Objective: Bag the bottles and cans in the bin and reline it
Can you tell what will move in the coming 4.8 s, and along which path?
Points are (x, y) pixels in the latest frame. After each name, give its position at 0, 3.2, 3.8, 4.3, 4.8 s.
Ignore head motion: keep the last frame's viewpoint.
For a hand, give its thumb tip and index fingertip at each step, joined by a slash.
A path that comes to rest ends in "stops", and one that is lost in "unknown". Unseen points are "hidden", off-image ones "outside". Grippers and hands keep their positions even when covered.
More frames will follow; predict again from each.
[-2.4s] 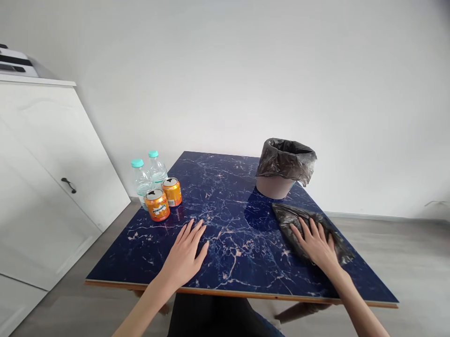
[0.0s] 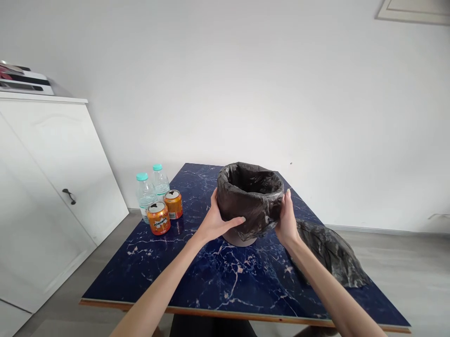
mauve plastic bin: (246, 212) (240, 225) stops
black bin liner: (250, 198) (245, 215) stops
clear bottle with teal cap: (146, 198) (238, 190) (236, 194) stops
clear bottle with teal cap: (161, 184) (161, 184) (161, 184) (163, 149) (250, 174)
left hand: (242, 218)/(218, 186) (245, 181)/(242, 176) (165, 169)/(161, 162) (161, 136)/(156, 124) (254, 151)/(253, 140)

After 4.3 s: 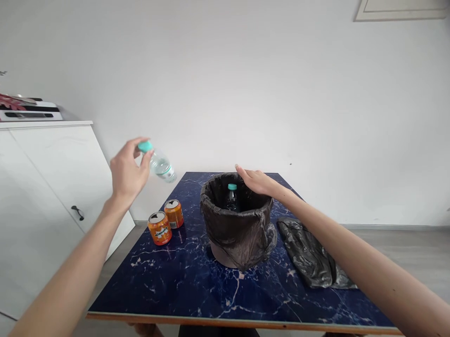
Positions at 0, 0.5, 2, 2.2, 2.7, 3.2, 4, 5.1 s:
clear bottle with teal cap: (159, 164) (237, 182) (250, 202) stops
orange soda can: (174, 214) (174, 214) (177, 215) (176, 205) (231, 187) hidden hidden hidden
orange soda can: (160, 228) (160, 228) (160, 228) (160, 228) (160, 228) (160, 228) (187, 169) (231, 206)
left hand: (156, 152)/(151, 141) (239, 160)/(239, 149) (183, 210)/(177, 202) (181, 200)/(176, 190) (237, 188)/(235, 159) (194, 192)/(188, 179) (193, 179)/(179, 151) (201, 191)/(203, 200)

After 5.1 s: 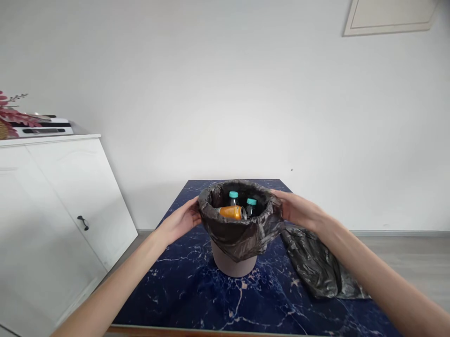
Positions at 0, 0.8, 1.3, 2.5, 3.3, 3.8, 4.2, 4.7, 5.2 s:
black bin liner: (239, 224) (238, 200) (236, 201) (240, 196) (230, 189) (240, 190) (238, 190) (239, 193) (238, 197)
left hand: (203, 199)/(205, 208) (168, 185)/(159, 186) (209, 204)/(211, 188) (233, 194)/(234, 200) (232, 168)/(232, 168) (247, 189)/(234, 159) (242, 198)/(225, 176) (228, 183)/(231, 188) (218, 177)/(213, 185)
right hand: (269, 191)/(268, 194) (321, 186)/(327, 181) (274, 202)/(265, 187) (233, 163)/(241, 175) (220, 201)/(216, 180) (225, 165)/(218, 178) (227, 161)/(223, 183) (231, 165)/(232, 177) (261, 185)/(251, 184)

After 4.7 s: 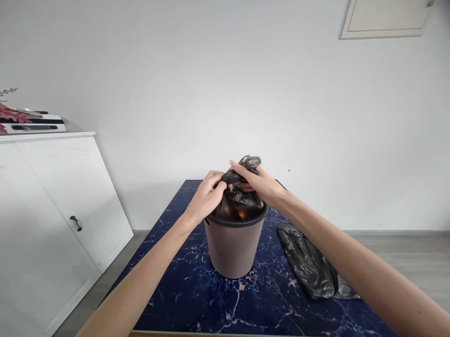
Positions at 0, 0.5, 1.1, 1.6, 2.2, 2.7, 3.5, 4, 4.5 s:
black bin liner: (238, 194) (236, 197) (237, 194) (243, 193) (242, 197) (238, 201) (237, 202) (233, 203) (230, 203)
left hand: (226, 183)/(229, 189) (215, 177)/(211, 185) (222, 174)/(221, 185) (239, 187)/(245, 195) (238, 188)/(233, 202) (235, 189)/(241, 198) (236, 189)/(231, 182) (238, 177)/(239, 183) (230, 180)/(228, 182)
right hand: (229, 165)/(230, 177) (259, 186)/(248, 184) (255, 154)/(250, 163) (220, 192)/(226, 196) (241, 163)/(231, 187) (239, 180)/(231, 202) (258, 190)/(246, 183) (251, 187)/(240, 181) (249, 194)/(244, 195)

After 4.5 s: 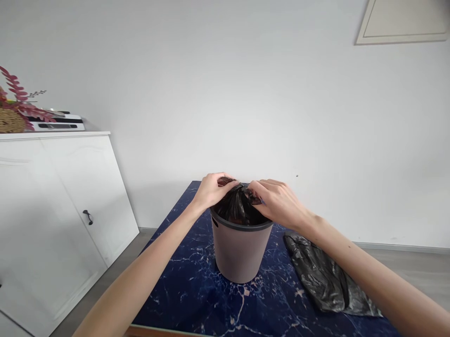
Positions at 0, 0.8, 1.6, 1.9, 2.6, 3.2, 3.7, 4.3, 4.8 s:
mauve plastic bin: (240, 245) (240, 245) (240, 245) (240, 245) (240, 245) (240, 245) (239, 245) (239, 233) (213, 215)
black bin liner: (240, 205) (236, 204) (234, 208) (235, 209) (235, 205) (233, 205) (237, 193) (295, 194) (288, 208)
left hand: (240, 182)/(238, 185) (231, 184)/(223, 179) (236, 178)/(233, 173) unknown
right hand: (259, 198)/(254, 198) (253, 204)/(268, 212) (246, 193)/(241, 202) (245, 197)/(243, 206) (248, 208)/(261, 220) (239, 206)/(246, 207) (250, 167)/(254, 174) (323, 174)/(325, 179) (308, 197)/(310, 199)

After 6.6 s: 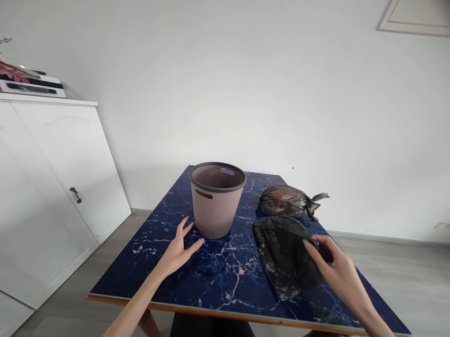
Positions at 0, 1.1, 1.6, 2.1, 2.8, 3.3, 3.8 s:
spare black trash bag: (289, 255) (248, 265) (253, 272) (225, 279) (221, 311) outside outside
left hand: (202, 239)/(189, 217) (213, 237)/(222, 247) unknown
right hand: (307, 245)/(310, 245) (273, 266)/(272, 271) (333, 255)/(321, 255) (318, 252)/(316, 251) outside (187, 287)/(200, 282) (189, 292)/(215, 278)

